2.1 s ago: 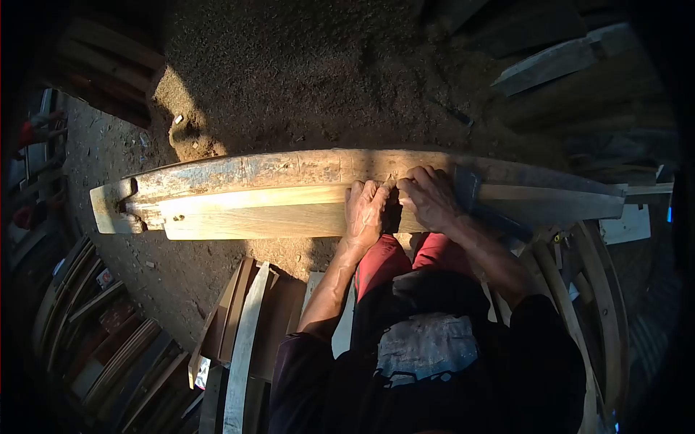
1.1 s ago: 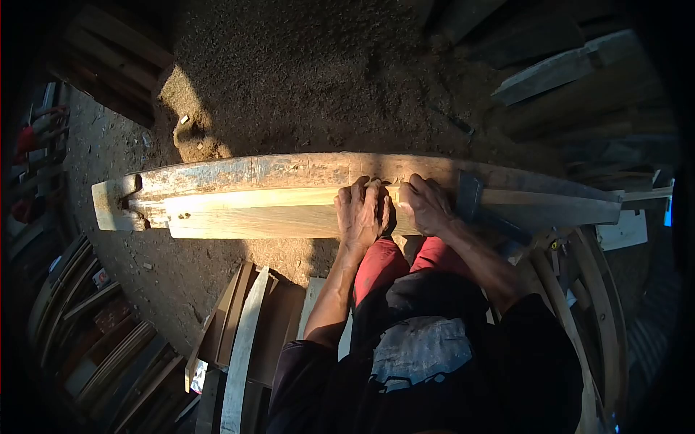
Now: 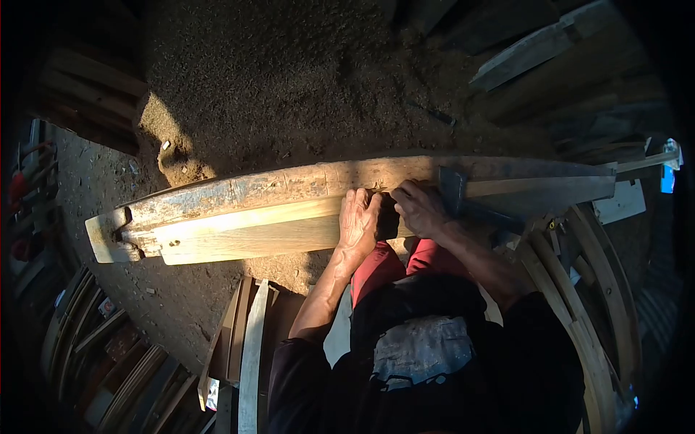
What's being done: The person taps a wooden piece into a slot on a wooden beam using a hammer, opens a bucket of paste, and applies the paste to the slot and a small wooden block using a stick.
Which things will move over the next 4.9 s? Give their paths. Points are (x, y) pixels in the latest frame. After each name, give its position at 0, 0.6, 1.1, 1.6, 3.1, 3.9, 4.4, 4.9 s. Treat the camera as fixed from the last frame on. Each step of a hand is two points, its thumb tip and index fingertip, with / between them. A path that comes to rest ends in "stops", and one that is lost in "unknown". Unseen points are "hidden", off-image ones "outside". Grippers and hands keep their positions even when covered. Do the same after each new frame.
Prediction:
dark square-headed mallet: (469, 204) (469, 204) (469, 204) (469, 204) (425, 225) (423, 226) (423, 229) (351, 244)
small wooden block: (386, 196) (383, 199) (378, 197) (373, 197) (371, 192) (381, 193) (384, 199) (389, 201)
left hand: (372, 214)/(377, 197) (367, 213)/(374, 194) (373, 211)/(377, 203) (370, 211)/(356, 185) (354, 224)/(356, 187) (369, 213)/(373, 192) (365, 196)/(366, 183) (388, 195)/(398, 198)
right hand: (397, 210)/(396, 197) (398, 207)/(395, 195) (396, 205)/(390, 196) (391, 204)/(386, 196) (422, 243)/(421, 241) (416, 248)/(415, 240) (418, 255)/(425, 235) (357, 278)/(363, 252)

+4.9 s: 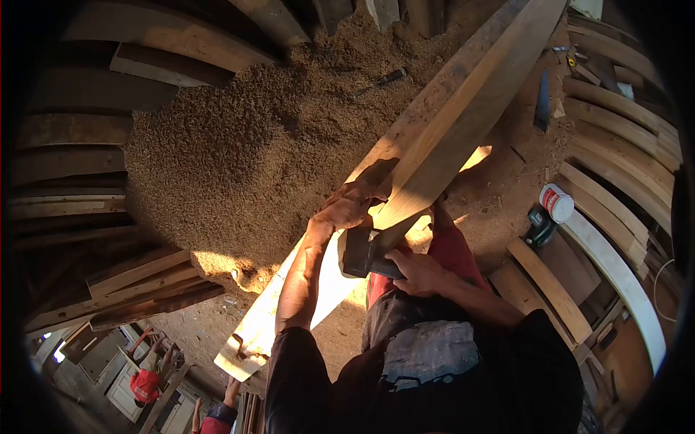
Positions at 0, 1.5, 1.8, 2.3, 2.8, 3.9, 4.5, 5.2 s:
dark square-headed mallet: (375, 260) (442, 155) (442, 155) (439, 157) (451, 185) (453, 157) (464, 149) (464, 149)
small wooden block: (376, 205) (367, 201) (369, 201) (375, 189) (376, 198) (370, 198) (365, 206) (361, 209)
left hand: (370, 202)/(381, 196) (376, 219)/(367, 206) (380, 221)/(370, 209) (379, 220)/(372, 195) (376, 227)/(365, 206) (377, 216)/(368, 203) (372, 221)/(367, 208) (392, 251)/(352, 211)
right hand: (399, 282)/(392, 257) (393, 204)/(379, 189) (389, 202)/(380, 200) (429, 177)/(438, 150) (451, 204)/(446, 193) (454, 163)/(467, 163) (387, 207)/(381, 203) (380, 211)/(374, 207)

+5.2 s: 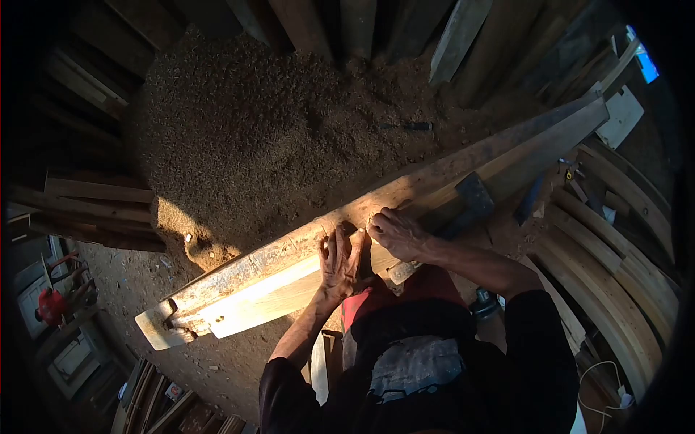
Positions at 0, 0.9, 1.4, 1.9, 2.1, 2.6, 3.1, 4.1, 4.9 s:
dark square-headed mallet: (467, 213) (467, 213) (457, 217) (466, 227) (443, 233) (446, 230) (450, 217) stops
small wooden block: (366, 229) hidden hidden hidden hidden (392, 226) (374, 234) (376, 233) hidden
left hand: (376, 276)/(357, 228) (377, 245)/(366, 221) (391, 237)/(388, 229) (381, 238)/(387, 215) (384, 241)/(386, 217) (386, 241)/(393, 216) (377, 257)/(364, 222) (374, 255)/(365, 220) (379, 238)/(376, 229)
right hand: (383, 238)/(380, 232) (458, 219)/(472, 215) (447, 221)/(468, 215) (459, 239)/(478, 227) (444, 251)/(460, 232) (438, 240)/(451, 232) (382, 242)/(397, 228) (387, 238)/(394, 229) (385, 237)/(384, 221)

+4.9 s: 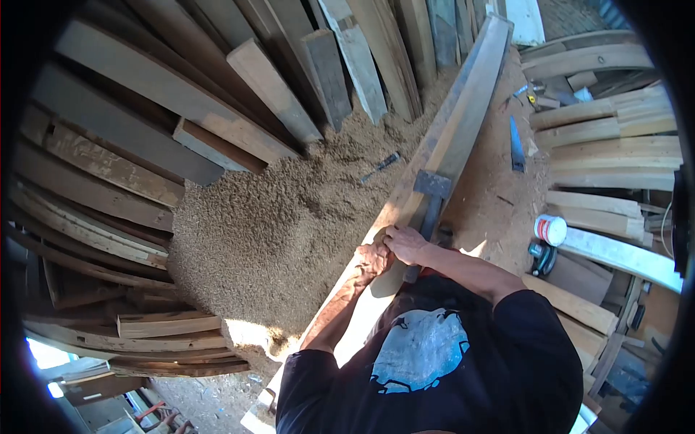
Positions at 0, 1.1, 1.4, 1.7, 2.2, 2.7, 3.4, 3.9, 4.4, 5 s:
dark square-headed mallet: (432, 206) (426, 203) (434, 204) (448, 202) (421, 227) (419, 233) (416, 233) (403, 279) (393, 282) (419, 264)
left hand: (393, 254)/(387, 249) (389, 252)/(376, 237) (391, 249)/(383, 238) (389, 249)/(380, 239) (387, 255)/(378, 249) (384, 255)/(376, 249) (384, 257)/(378, 249) (370, 239)/(385, 232) (381, 239)/(387, 236) (386, 252)/(380, 241)
right hand: (394, 249)/(387, 240) (421, 218)/(437, 205) (423, 219)/(442, 205) (450, 216)/(456, 204) (432, 237)/(434, 230) (431, 244)/(429, 234) (428, 242)/(425, 229) (424, 298)/(416, 281) (412, 298)/(402, 279) (434, 285)/(428, 268)

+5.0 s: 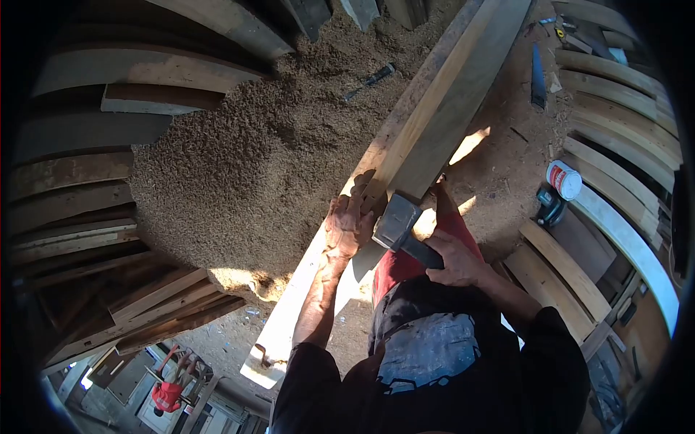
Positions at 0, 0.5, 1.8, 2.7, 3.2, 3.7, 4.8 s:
dark square-headed mallet: (412, 241) (414, 194) (417, 159) stops
small wooden block: (370, 203) (366, 200) (352, 205) (353, 210) (354, 206) (348, 207) (347, 211)
left hand: (369, 215)/(361, 200) (368, 215)/(358, 205) (366, 220)/(356, 211) (361, 223)/(349, 210) (364, 217)/(351, 206) (359, 223)/(352, 214) (349, 219)/(328, 212)
right hand: (429, 269)/(423, 243) (425, 215)/(425, 202) (376, 211)/(365, 197) (372, 209)/(358, 203) (376, 200)/(360, 201) (364, 205)/(354, 204) (365, 203)/(358, 203)

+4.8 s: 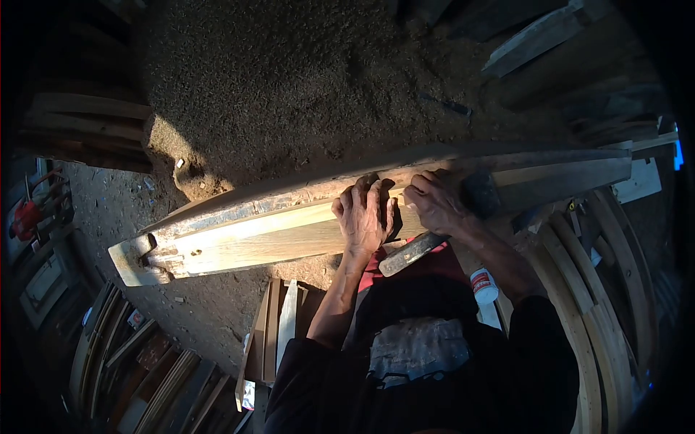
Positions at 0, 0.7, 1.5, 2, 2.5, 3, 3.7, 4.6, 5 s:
small wooden block: (396, 194) (401, 192) (390, 193) (413, 197) (410, 187) (397, 200) (483, 273) (515, 309) (519, 297)
left hand: (390, 201)/(379, 180) (393, 212)/(395, 195) (393, 211)/(383, 184) (397, 212)/(396, 184) (405, 213)/(409, 194) (394, 206)/(392, 195) (478, 280)/(485, 270) (513, 314)/(514, 309) (519, 301)/(517, 295)
right hand: (417, 202)/(412, 197) (419, 201)/(410, 193) (408, 204)/(402, 195) (434, 207)/(432, 188) (421, 204)/(415, 188) (437, 209)/(439, 188) (444, 294)/(443, 292) (488, 313)/(486, 312) (494, 296)/(490, 296)

